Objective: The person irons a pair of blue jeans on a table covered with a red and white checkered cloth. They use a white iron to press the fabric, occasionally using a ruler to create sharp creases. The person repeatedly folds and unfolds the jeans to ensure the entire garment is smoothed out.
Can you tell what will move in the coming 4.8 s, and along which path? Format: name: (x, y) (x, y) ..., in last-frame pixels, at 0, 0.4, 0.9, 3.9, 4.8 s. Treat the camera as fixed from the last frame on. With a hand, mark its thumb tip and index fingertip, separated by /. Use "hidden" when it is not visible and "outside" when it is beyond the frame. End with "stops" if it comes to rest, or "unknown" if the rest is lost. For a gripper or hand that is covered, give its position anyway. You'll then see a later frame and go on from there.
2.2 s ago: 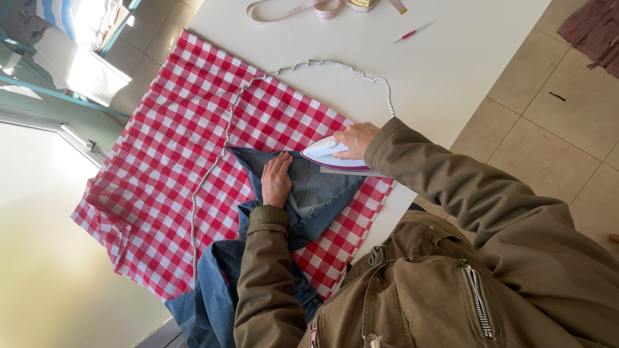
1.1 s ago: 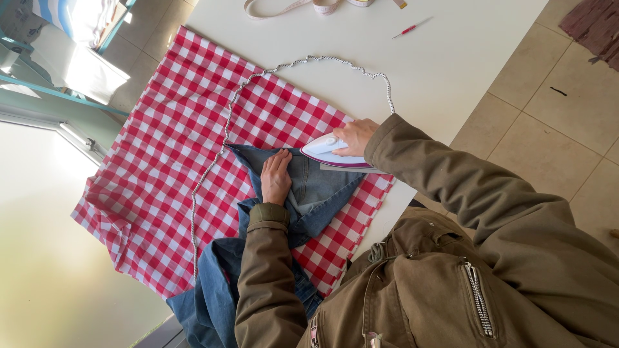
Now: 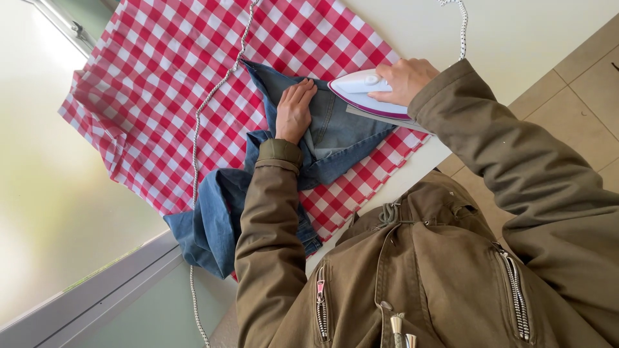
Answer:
white and purple iron: (375, 94) (374, 93) (401, 42) outside outside
blue jeans: (317, 143) (317, 143) (317, 143) (366, 132) (392, 133)
left hand: (307, 99)/(315, 87) (305, 99)/(314, 87) (306, 104)/(316, 90) (355, 100)/(339, 88) (410, 132)/(426, 91)
right hand: (373, 96)/(376, 75) (373, 96)/(377, 76) (410, 57)/(420, 38) (601, 45)/outside (465, 132)/(463, 115)

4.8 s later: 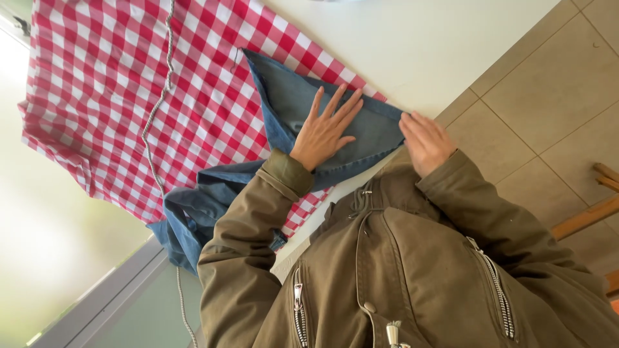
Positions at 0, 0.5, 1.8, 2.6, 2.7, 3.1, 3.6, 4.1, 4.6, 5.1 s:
blue jeans: (334, 155) (334, 155) (298, 151) (293, 150) (294, 149) (300, 148) (300, 149) stops
left hand: (355, 142)/(362, 100) (341, 142)/(338, 95) (252, 91)/(240, 68) (252, 150)/(262, 148) (264, 151)/(267, 140) (260, 86)/(252, 85) (271, 83)/(287, 57) (264, 92)/(271, 72) (264, 90)/(268, 67) (245, 95)/(240, 68)
right hand: (408, 138)/(403, 121) (412, 145)/(403, 129) (323, 120)/(319, 80) (324, 121)/(320, 81) (324, 122)/(321, 81) (326, 122)/(322, 80) (328, 124)/(324, 83) (327, 125)/(322, 84) (323, 126)/(315, 85) (310, 127)/(302, 86)

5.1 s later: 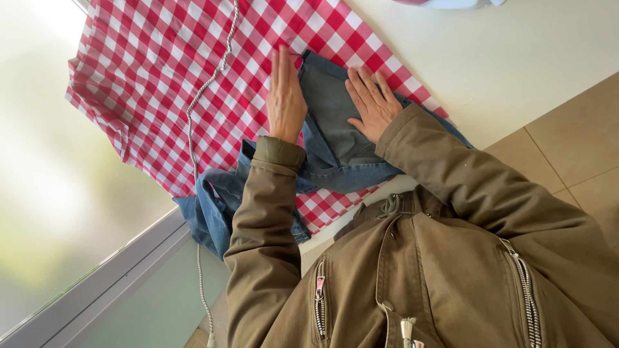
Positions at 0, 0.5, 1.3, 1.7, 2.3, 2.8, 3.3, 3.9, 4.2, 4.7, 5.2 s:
blue jeans: (329, 145) (329, 145) (329, 145) (329, 145) (335, 142) (342, 135) (351, 147) (335, 141) (334, 140) (336, 141) (327, 138)
left hand: (289, 83)/(289, 56) (354, 115)/(353, 77) (354, 116)/(355, 79) (353, 117)/(355, 78) (350, 116)/(353, 77) (360, 165)/(345, 162) (355, 144)/(354, 133) (415, 151)/(446, 125) (416, 156)/(446, 125) (413, 160)/(441, 125) (405, 155)/(408, 108)
right hand: (348, 124)/(348, 81) (369, 135)/(372, 91) (444, 181)/(447, 145) (460, 184)/(467, 152) (456, 148)/(471, 133) (413, 172)/(407, 158) (430, 168)/(418, 160) (453, 140)/(449, 153) (464, 144)/(456, 148) (464, 139)/(460, 141) (463, 140)/(459, 142)

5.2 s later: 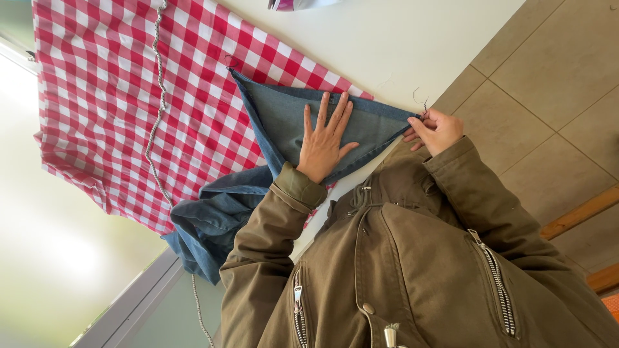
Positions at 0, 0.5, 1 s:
blue jeans: (293, 143) (289, 144) (306, 155)
left hand: (360, 146)/(349, 101) (351, 141)/(340, 98) (301, 119)/(265, 88)

